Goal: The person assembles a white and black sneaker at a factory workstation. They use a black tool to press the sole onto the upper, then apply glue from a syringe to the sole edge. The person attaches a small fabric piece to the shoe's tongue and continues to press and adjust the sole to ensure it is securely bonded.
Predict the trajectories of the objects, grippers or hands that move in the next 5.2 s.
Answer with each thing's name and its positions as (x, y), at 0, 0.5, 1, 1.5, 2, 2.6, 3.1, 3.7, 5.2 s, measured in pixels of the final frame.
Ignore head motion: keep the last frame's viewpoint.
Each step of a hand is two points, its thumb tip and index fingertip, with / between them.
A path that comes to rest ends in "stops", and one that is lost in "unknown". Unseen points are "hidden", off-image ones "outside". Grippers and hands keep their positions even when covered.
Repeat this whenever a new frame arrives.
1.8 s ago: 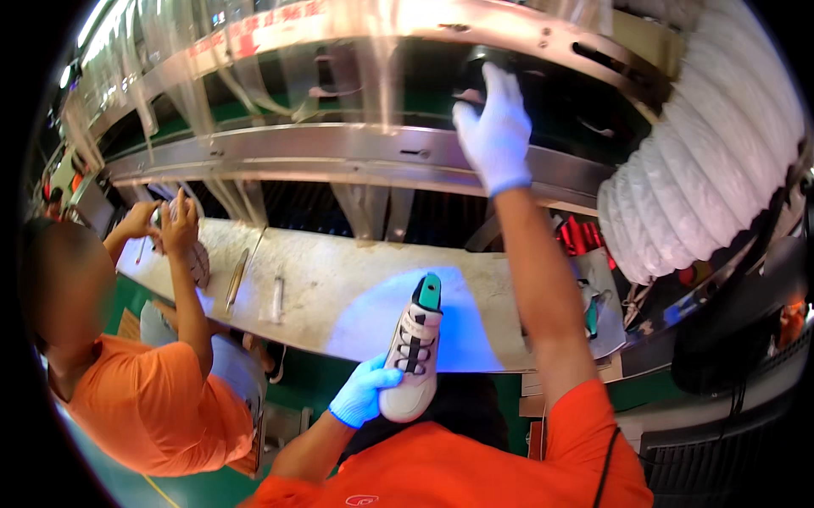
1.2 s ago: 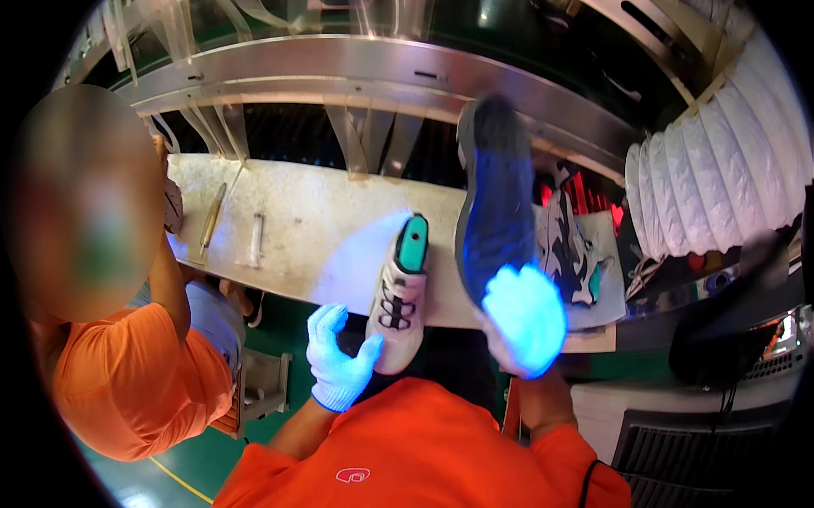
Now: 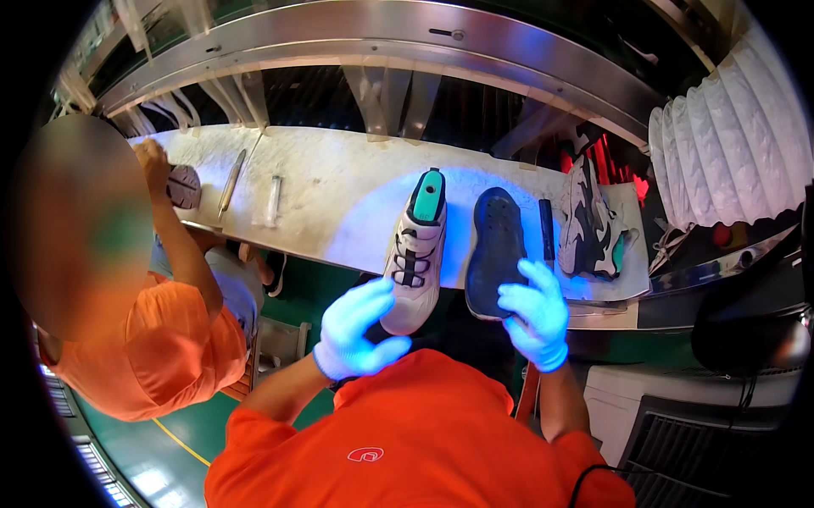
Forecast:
white sneaker upper on green last: (417, 251) (457, 209) (487, 258) (492, 276) (485, 282) (484, 277) (482, 269) (495, 274) (493, 268)
black and pale pink shoe sole: (496, 251) (513, 260) (499, 327) (502, 348) (484, 358) (491, 351) (490, 341) (483, 344) (460, 340)
left hand: (408, 338)/(393, 293) (444, 269)/(455, 225) (486, 301)/(476, 274) (470, 356)/(469, 336) (485, 365)/(458, 357) (490, 363)/(459, 358) (493, 353)/(461, 345) (463, 352)/(425, 301) (455, 360)/(457, 293)
right hand: (505, 315)/(502, 303) (515, 304)/(530, 291) (522, 326)/(523, 290) (508, 354)/(521, 326) (475, 365)/(503, 348) (491, 356)/(511, 347) (493, 352)/(511, 338) (465, 338)/(529, 291) (443, 339)/(494, 294)

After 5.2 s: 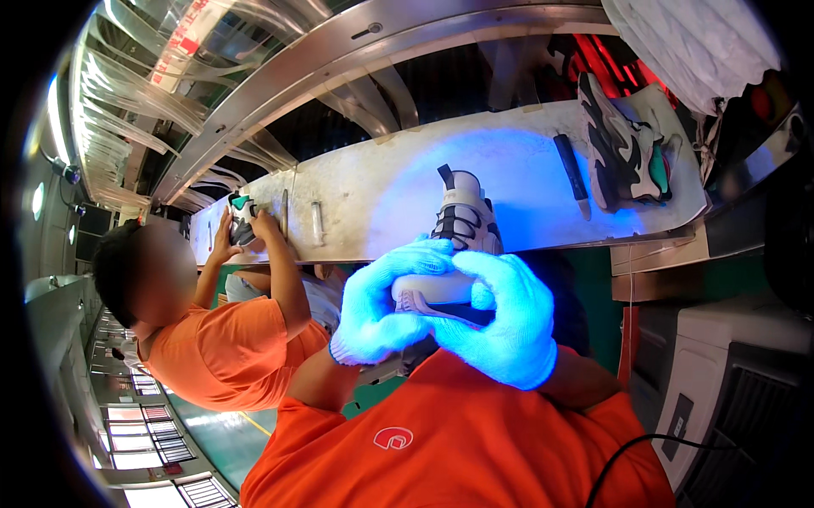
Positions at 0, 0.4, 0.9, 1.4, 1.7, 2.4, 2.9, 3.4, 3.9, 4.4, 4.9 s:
white sneaker upper on green last: (458, 232) (463, 229) (474, 212) (464, 228) (451, 242) (445, 230) (445, 227) (440, 226) (436, 226) (446, 223) (441, 217)
black and pale pink shoe sole: (439, 311) (453, 311) (448, 292) (438, 305) (444, 301) (428, 294) (433, 293) (428, 289) (420, 282) (434, 275) (427, 268)
left hand: (425, 332)/(440, 264) (428, 314)/(432, 262) (427, 318)/(430, 254) (428, 321)/(418, 261) (419, 314)/(403, 260) (403, 323)/(399, 257) (403, 310)/(396, 253) (399, 304)/(394, 251) (413, 300)/(402, 241) (416, 287)/(408, 236) (403, 287)/(403, 235)
right hand: (430, 312)/(458, 259) (429, 316)/(451, 255) (424, 297)/(455, 223) (411, 311)/(442, 251) (438, 319)/(475, 281) (430, 310)/(457, 267) (429, 314)/(451, 271) (426, 304)/(449, 255) (413, 300)/(437, 247) (440, 298)/(464, 271) (433, 287)/(461, 233)

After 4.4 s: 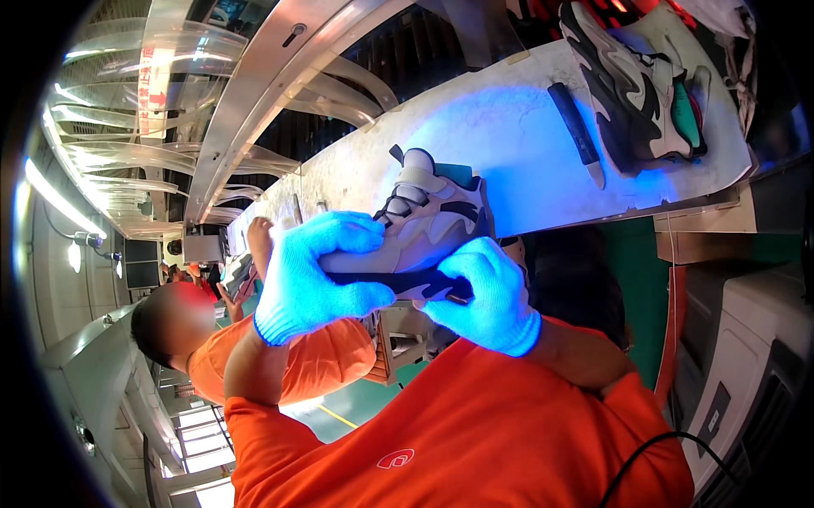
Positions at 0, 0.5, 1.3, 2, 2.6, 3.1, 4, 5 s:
white sneaker upper on green last: (417, 222) (411, 215) (405, 208) (423, 203) (409, 203) (403, 207) (401, 231) (481, 226)
black and pale pink shoe sole: (410, 282) (401, 275) (387, 273) (414, 251) (398, 252) (411, 250) (400, 271) (499, 284)
left hand: (386, 300)/(372, 246) (374, 300)/(368, 246) (409, 248)/(375, 233) (369, 274)/(364, 199) (341, 282)/(352, 208) (394, 258)/(386, 204) (398, 209)/(399, 215) (516, 306)/(501, 271)
right hand: (427, 301)/(446, 272) (418, 290)/(435, 231) (402, 284)/(411, 222) (440, 275)/(470, 244) (432, 266)/(458, 222) (420, 264)/(437, 227) (444, 276)/(457, 217) (431, 331)/(489, 191)

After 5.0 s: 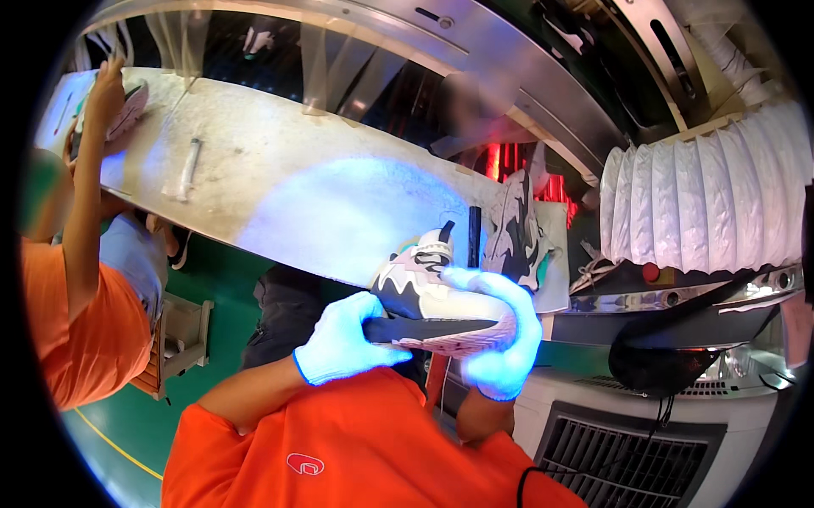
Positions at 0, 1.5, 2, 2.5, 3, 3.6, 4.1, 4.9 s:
white sneaker upper on green last: (430, 286) (409, 311) (412, 310) (400, 290) (405, 308) (430, 295) (401, 242) (403, 259)
black and pale pink shoe sole: (432, 334) (433, 410) (421, 402) (422, 385) (390, 356) (425, 361) (426, 312) (404, 299)
left hand: (404, 352)/(384, 320) (405, 402)/(415, 385) (410, 407)/(415, 372) (425, 393)/(445, 355) (386, 381)/(365, 336) (433, 371)/(432, 331) (422, 316)/(436, 283) (374, 308)/(386, 281)
right hand: (461, 363)/(481, 273) (404, 417)/(445, 359) (406, 418)/(440, 374) (409, 404)/(437, 355) (406, 379)/(426, 362) (446, 407)/(481, 356) (415, 332)/(438, 279) (413, 327)/(431, 284)

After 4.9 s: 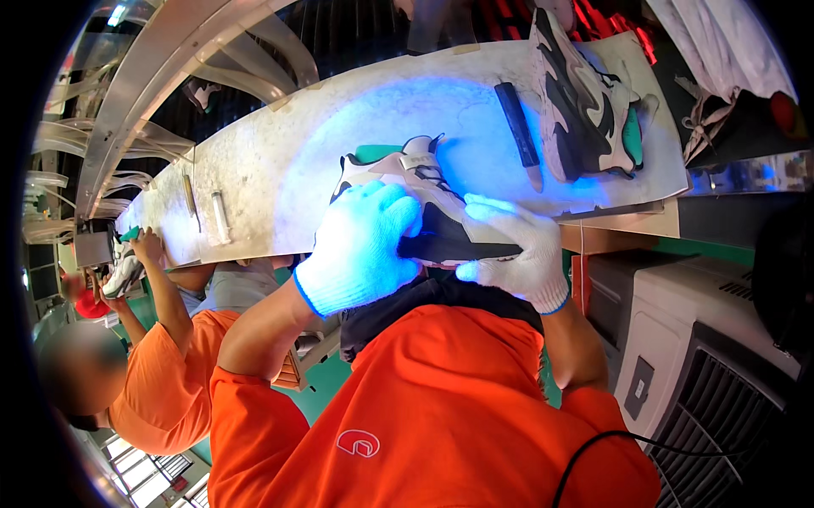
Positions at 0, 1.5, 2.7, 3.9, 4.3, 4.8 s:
white sneaker upper on green last: (420, 197) (388, 165) (378, 164) (395, 201) (424, 196) (501, 183)
black and pale pink shoe sole: (439, 244) (409, 216) (470, 169) (479, 194) (499, 189) (560, 181)
left hand: (411, 264)/(402, 233) (344, 191)/(347, 143) (377, 232)/(371, 117) (383, 252)/(383, 128) (403, 243)/(399, 141) (452, 225)/(445, 159)
right hand: (459, 275)/(473, 211) (503, 151)/(487, 153) (516, 251)/(477, 65) (475, 320)/(492, 107) (487, 299)/(505, 98) (630, 243)/(573, 79)

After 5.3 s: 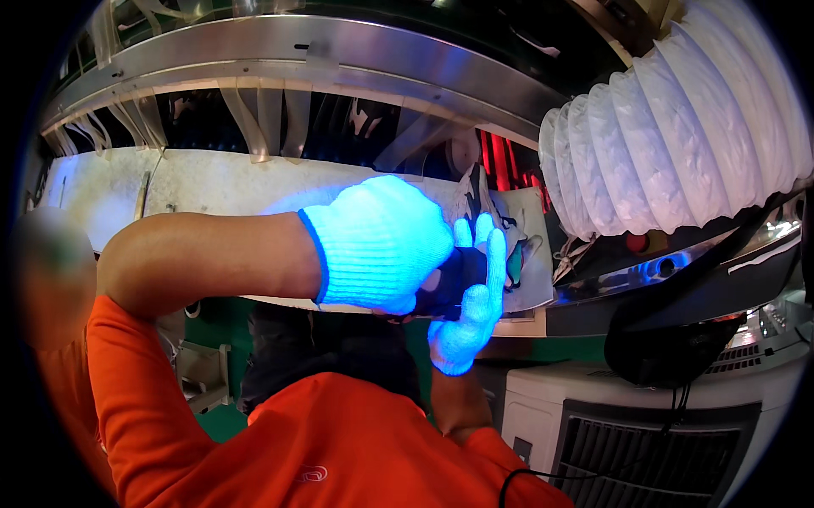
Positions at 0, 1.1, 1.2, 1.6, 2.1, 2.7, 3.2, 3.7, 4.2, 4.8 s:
white sneaker upper on green last: (435, 279) (381, 307) (376, 307) (320, 294) (290, 266) (295, 260) (283, 248) (275, 254) (277, 257) (268, 264)
black and pale pink shoe sole: (468, 276) (439, 352) (432, 351) (321, 351) (295, 312) (298, 304) (287, 303) (277, 311) (279, 307) (271, 310)
black-handled pressing tool: (433, 237) (433, 237) (433, 237) (433, 237) (428, 218) (386, 251) (347, 259) (324, 256) (324, 261) (333, 258)
left hand: (398, 293)/(406, 257) (416, 390)/(415, 362) (412, 391)/(412, 363) (323, 394)/(272, 253) (265, 349)/(244, 234) (275, 339)/(256, 224) (277, 331)/(258, 221) (287, 335)/(261, 231) (276, 332)/(250, 243) (273, 336)/(235, 248)
right hand: (487, 291)/(495, 227) (467, 347)/(454, 312) (455, 351)/(453, 313) (384, 315)/(429, 266) (397, 247)/(423, 220) (399, 213)/(388, 213) (419, 207)/(363, 223) (411, 205)/(356, 230) (399, 184)/(362, 215) (410, 222)/(343, 235)

